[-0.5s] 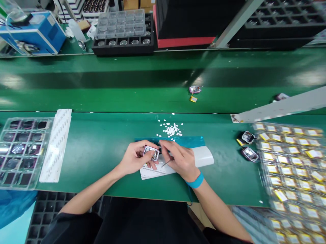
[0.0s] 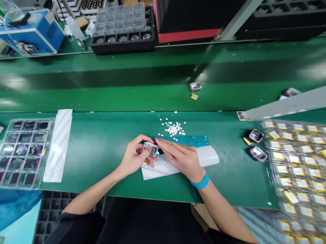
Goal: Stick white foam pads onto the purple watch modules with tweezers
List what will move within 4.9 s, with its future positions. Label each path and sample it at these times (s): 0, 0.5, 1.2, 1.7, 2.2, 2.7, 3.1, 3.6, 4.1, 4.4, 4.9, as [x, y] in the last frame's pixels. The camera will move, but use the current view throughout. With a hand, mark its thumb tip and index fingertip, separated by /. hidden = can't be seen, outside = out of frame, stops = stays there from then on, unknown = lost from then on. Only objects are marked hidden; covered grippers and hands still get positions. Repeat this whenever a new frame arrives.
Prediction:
purple watch module with battery: [150, 148] [152, 152] [152, 156] [157, 182] [152, 176] [151, 175] [159, 176] [161, 177] [160, 177] [160, 180] [148, 154]
metal tweezers: [168, 165] [166, 167] [186, 170] [201, 173] [188, 176] [197, 175] [194, 179] [189, 176] [188, 175] [192, 181] hidden
white foam pad backing sheet: [180, 162] [180, 162] [180, 162] [180, 162] [178, 166] stops
small white foam pad: hidden hidden hidden hidden hidden [168, 170] [161, 179] [159, 178] hidden hidden hidden
left hand: [157, 146]/[152, 144] [156, 151]/[151, 149] [158, 156]/[156, 153] [159, 183]/[164, 184] [154, 177]/[160, 177] [155, 176]/[160, 175] [164, 185]/[168, 171] [165, 186]/[170, 170] [163, 186]/[169, 170] [161, 179]/[170, 176] [146, 155]/[152, 153]
right hand: [164, 146]/[153, 141] [163, 151]/[152, 145] [157, 151]/[153, 151] [209, 163]/[182, 171] [186, 167]/[171, 172] [196, 166]/[179, 170] [187, 171]/[173, 175] [181, 168]/[168, 173] [179, 167]/[167, 172] [184, 174]/[169, 175] [162, 152]/[155, 152]

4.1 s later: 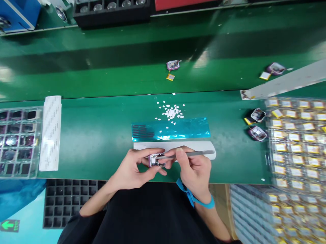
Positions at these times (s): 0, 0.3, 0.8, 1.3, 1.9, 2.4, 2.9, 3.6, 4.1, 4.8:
purple watch module with battery: [157, 159] [157, 162] [145, 138] [148, 138] [122, 108] [128, 117] [131, 121] [133, 123] [135, 125] [136, 127]
metal tweezers: [186, 155] [189, 160] hidden hidden [169, 145] [153, 147] [151, 148] [155, 150] [158, 146] [162, 148]
left hand: [160, 168]/[165, 153] [158, 161]/[167, 158] [142, 139]/[148, 137] [143, 142]/[152, 140] [124, 111]/[126, 109] [131, 118]/[126, 119] [133, 123]/[125, 127] [135, 124]/[128, 128] [136, 126]/[129, 129] [139, 129]/[130, 130]
right hand: [176, 148]/[163, 154] [181, 154]/[166, 156] [158, 134]/[151, 136] [162, 138]/[151, 137] [157, 135]/[143, 133] [146, 141]/[134, 140] [145, 140]/[133, 140] [148, 141]/[138, 140] [149, 141]/[139, 132] [152, 142]/[141, 136]

